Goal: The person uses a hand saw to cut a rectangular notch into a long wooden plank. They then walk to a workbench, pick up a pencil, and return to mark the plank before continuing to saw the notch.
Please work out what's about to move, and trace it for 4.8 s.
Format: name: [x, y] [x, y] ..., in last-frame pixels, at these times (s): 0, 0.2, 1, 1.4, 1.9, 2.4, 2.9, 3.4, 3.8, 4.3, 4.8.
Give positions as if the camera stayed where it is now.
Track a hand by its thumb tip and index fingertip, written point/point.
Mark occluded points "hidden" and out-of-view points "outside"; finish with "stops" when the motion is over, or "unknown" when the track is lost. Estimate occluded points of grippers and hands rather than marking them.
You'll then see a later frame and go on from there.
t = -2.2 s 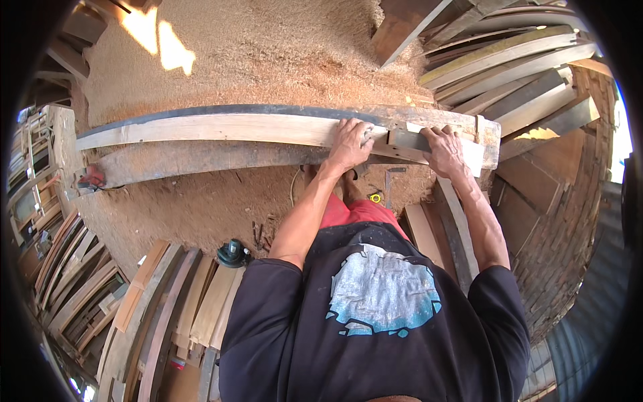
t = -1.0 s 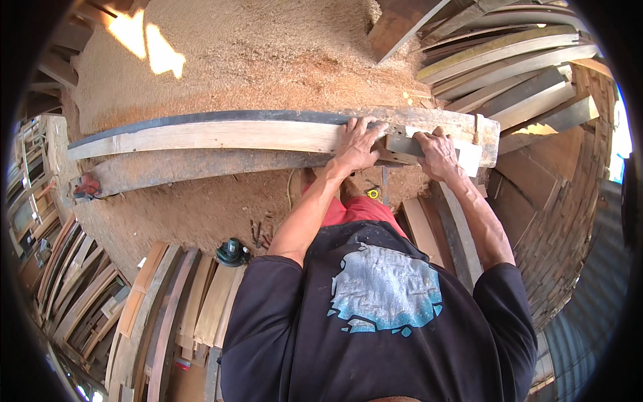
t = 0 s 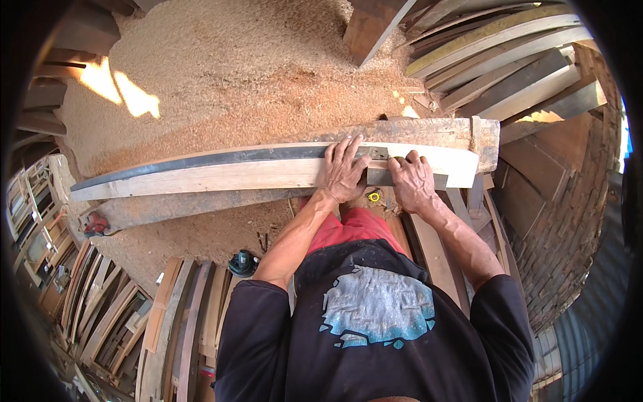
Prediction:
short rectangular wooden block: [404, 178] [403, 178] [403, 172] [402, 167] [403, 174] [383, 208] [387, 206] [385, 200] stops
left hand: [364, 178]/[368, 159] [362, 177]/[366, 158] [366, 174]/[363, 145] [366, 177]/[365, 142] [353, 186]/[367, 146] [375, 225]/[372, 204] [373, 205]/[367, 186] [362, 196]/[362, 178] [367, 190]/[366, 179] stops
right hand: [403, 183]/[397, 166] [402, 182]/[396, 168] [403, 178]/[398, 162] [398, 175]/[397, 156] [400, 183]/[403, 165] [394, 220]/[389, 199] [385, 215]/[380, 195] [387, 210]/[384, 193] stops

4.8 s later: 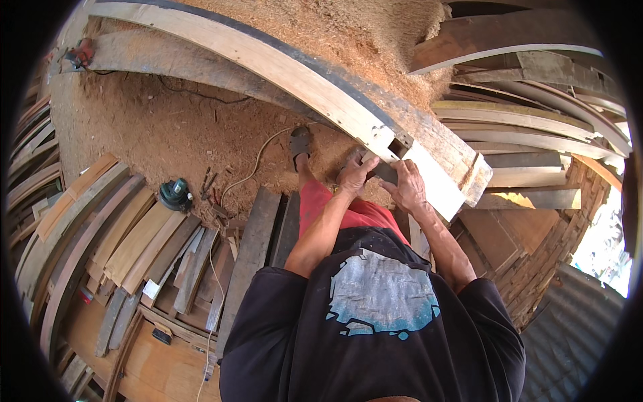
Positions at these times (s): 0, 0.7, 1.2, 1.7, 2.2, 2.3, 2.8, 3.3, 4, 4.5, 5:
short rectangular wooden block: [386, 172] [387, 173] [387, 187] [375, 177] [376, 167] [375, 164] [361, 160] [292, 176] [193, 139] [186, 117] [287, 108]
left hand: [375, 158]/[375, 153] [375, 158]/[374, 154] [366, 171]/[367, 160] [345, 167]/[353, 143] [350, 167]/[359, 142] [353, 163]/[357, 137] [343, 158]/[331, 130] [284, 188]/[258, 166] [168, 162]/[166, 136] [169, 121]/[171, 104] [277, 119]/[272, 114]
right hand: [384, 184]/[394, 165] [389, 187]/[398, 169] [410, 177]/[418, 171] [388, 200]/[393, 183] [389, 193]/[397, 170] [389, 192]/[396, 169] [386, 163]/[380, 142] [350, 155]/[348, 136] [303, 89]/[313, 77] [228, 117]/[245, 68] [305, 136]/[311, 103]

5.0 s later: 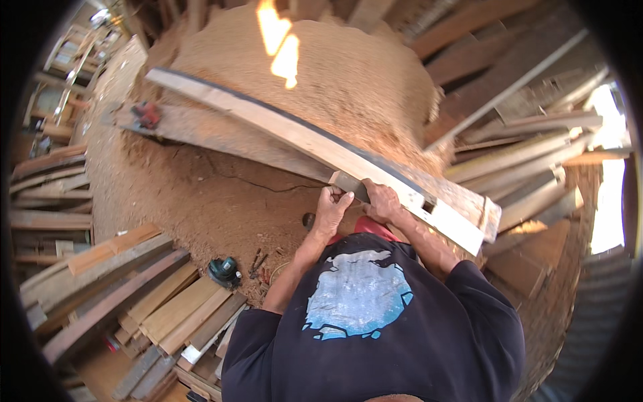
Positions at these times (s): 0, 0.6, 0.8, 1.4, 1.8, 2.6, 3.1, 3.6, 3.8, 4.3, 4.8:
short rectangular wooden block: [354, 187] [438, 218] [439, 219] [438, 217] [437, 220] [437, 227] [438, 222] [436, 219] [435, 220] [436, 221] [442, 214]
left hand: [350, 193]/[342, 191] [407, 224]/[388, 219] [416, 222]/[394, 216] [413, 221]/[402, 214] [412, 225]/[405, 218] [412, 227]/[407, 220] [412, 223]/[396, 220] [408, 218]/[398, 214] [409, 216]/[395, 212] [408, 216]/[398, 217] [401, 212]/[392, 215]
right hand: [367, 206]/[368, 183] [448, 230]/[446, 212] [446, 231]/[445, 211] [429, 222]/[437, 206] [425, 224]/[432, 209] [430, 226]/[429, 214] [426, 224]/[430, 210] [430, 222]/[434, 207] [429, 223]/[433, 210] [427, 224]/[431, 212] [435, 212]/[437, 201]

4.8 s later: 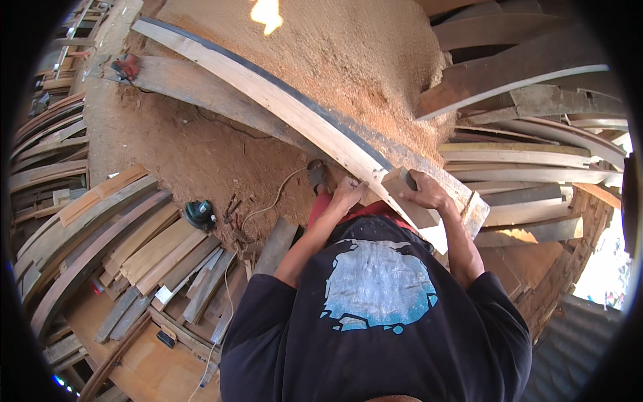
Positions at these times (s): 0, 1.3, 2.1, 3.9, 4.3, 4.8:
short rectangular wooden block: [410, 198] [180, 163] [162, 182] [101, 140] [92, 137] [86, 123]
left hand: [368, 183]/[359, 183] [162, 162]/[167, 153] [146, 185]/[151, 176] [94, 141]/[99, 137] [86, 140]/[91, 138] [82, 127]/[85, 127]
right hand: [401, 195]/[408, 181] [315, 119]/[330, 101] [244, 90]/[255, 81] [119, 72]/[118, 60] [130, 75]/[135, 71] [92, 106]/[99, 104]

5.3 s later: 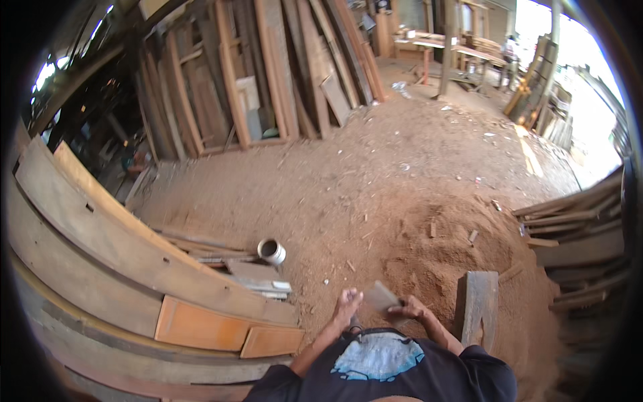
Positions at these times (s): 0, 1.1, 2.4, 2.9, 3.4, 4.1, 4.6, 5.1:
short rectangular wooden block: [384, 301] [382, 188] [283, 129] [248, 136] [222, 139] [194, 155] [167, 151] [155, 162]
left hand: [362, 295]/[358, 294] [322, 190]/[319, 192] [280, 133]/[274, 136] [246, 137]/[242, 141] [221, 141]/[217, 145] [193, 156]/[191, 161] [167, 151]/[166, 156] [152, 164]/[154, 169]
right hand: [389, 311]/[394, 305] [383, 189]/[389, 187] [291, 127]/[289, 129] [255, 130]/[252, 128] [256, 140]/[259, 140] [203, 155]/[201, 155] [205, 146]/[207, 145] [160, 160]/[161, 161]

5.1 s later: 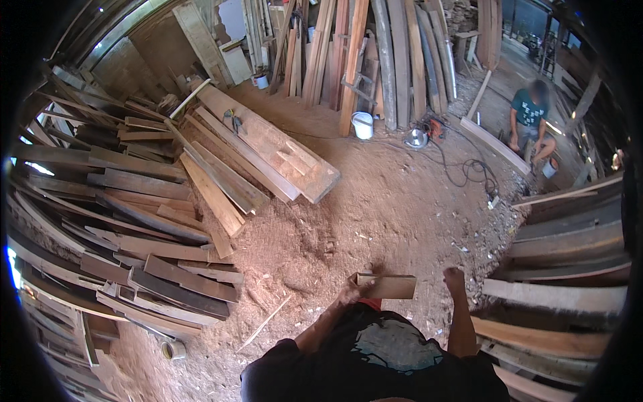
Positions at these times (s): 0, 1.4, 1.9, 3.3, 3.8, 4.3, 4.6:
short rectangular wooden block: [386, 286] [318, 112] [285, 74] [212, 91] stops
left hand: [374, 282]/[369, 277] [314, 113]/[310, 119] [278, 75]/[277, 79] [209, 92]/[207, 99] [213, 92]/[214, 97] [214, 90]/[215, 95] [218, 91]/[219, 95]
right hand: [445, 271]/[443, 273] [338, 99]/[339, 99] [350, 117]/[354, 118] [212, 83]/[212, 83] [189, 100]/[187, 101] [183, 103]/[185, 104] [181, 93]/[182, 95]

